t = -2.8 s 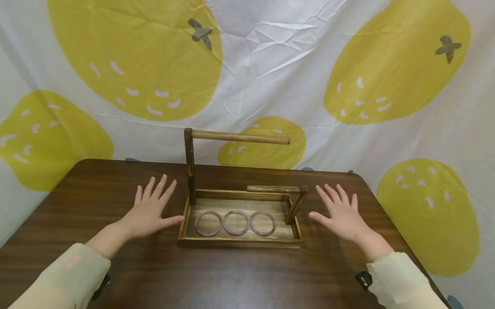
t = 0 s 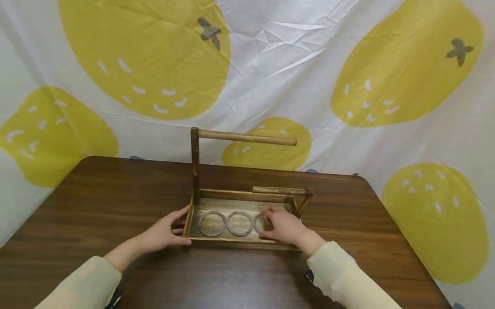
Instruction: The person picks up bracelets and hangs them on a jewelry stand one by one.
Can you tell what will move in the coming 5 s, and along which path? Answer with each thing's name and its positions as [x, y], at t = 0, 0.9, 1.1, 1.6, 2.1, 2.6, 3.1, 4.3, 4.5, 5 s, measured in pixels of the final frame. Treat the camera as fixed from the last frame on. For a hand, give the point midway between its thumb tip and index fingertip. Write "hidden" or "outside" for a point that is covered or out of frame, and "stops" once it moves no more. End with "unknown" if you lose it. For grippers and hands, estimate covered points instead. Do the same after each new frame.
translucent pale purple bangle: [265, 224] [265, 224] [265, 224] [265, 225] [267, 223] [269, 223] [271, 222] [282, 199] [287, 190] [299, 171]
right hand: [261, 221] [261, 221] [260, 220] [262, 218] [262, 217] [264, 219] [266, 219] [280, 193] [286, 184] [297, 165]

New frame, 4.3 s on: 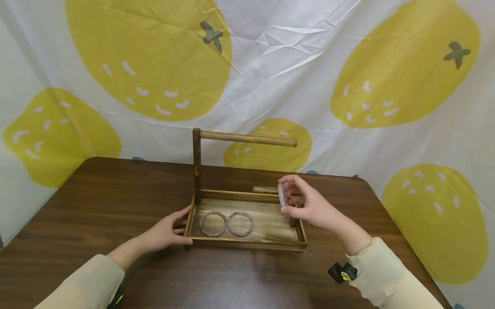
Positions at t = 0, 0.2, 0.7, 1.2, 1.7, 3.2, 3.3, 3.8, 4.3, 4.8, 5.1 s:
translucent pale purple bangle: [282, 198] [287, 190] [299, 171] [302, 159] [303, 153] [286, 139] [284, 138] [275, 136] [258, 136] [239, 137] [234, 137]
right hand: [281, 193] [286, 184] [297, 165] [302, 151] [303, 145] [283, 133] [282, 133] [273, 132] [258, 132] [240, 134] [233, 134]

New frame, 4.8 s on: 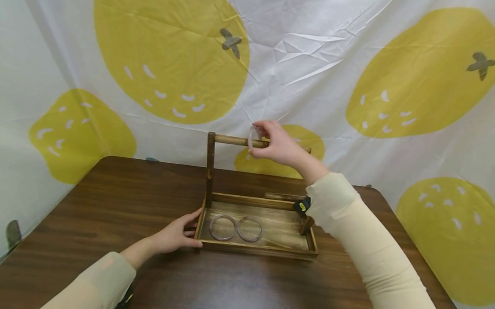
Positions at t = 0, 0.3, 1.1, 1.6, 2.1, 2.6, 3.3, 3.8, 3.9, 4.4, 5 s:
translucent pale purple bangle: [254, 142] [248, 141] [242, 146] stops
right hand: [254, 139] [248, 139] [241, 145] [238, 149] [236, 144] [242, 152] [247, 171] [245, 188] [244, 193] [242, 210] [242, 220]

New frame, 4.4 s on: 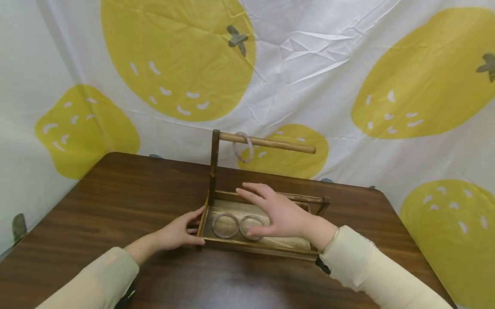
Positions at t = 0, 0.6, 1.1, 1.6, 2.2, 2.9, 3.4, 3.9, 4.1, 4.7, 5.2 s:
translucent pale purple bangle: [251, 227] [251, 227] [251, 227] [251, 227] [251, 227] [251, 227] [250, 228] [247, 226] [245, 224] [243, 221] [240, 214]
right hand: [245, 208] [245, 218] [248, 217] [249, 218] [247, 221] [247, 225] [247, 223] [246, 219] [243, 218] [240, 216] [237, 210]

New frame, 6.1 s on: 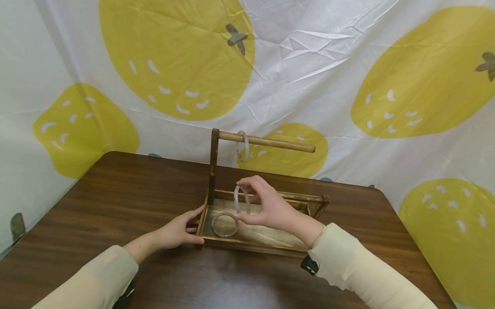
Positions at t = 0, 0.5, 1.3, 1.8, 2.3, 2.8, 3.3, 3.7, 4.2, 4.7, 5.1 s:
translucent pale purple bangle: [242, 200] [252, 192] [265, 180] [273, 177] [283, 173] [292, 170] [307, 167] [316, 164] [317, 162] [316, 155] [314, 151]
right hand: [240, 197] [250, 187] [263, 177] [271, 173] [281, 169] [290, 165] [305, 161] [314, 158] [315, 155] [315, 150] [311, 145]

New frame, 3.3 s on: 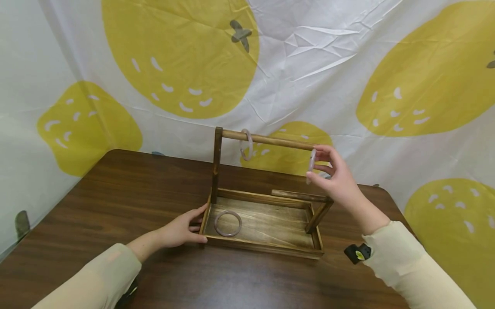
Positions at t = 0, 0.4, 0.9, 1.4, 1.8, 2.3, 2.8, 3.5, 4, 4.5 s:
translucent pale purple bangle: [312, 166] [320, 163] [322, 161] [321, 154] [319, 150] [315, 147] [310, 145] [300, 143] [292, 141] [284, 141]
right hand: [309, 160] [318, 157] [320, 154] [320, 149] [316, 144] [311, 142] [307, 140] [297, 139] [289, 138] [283, 138]

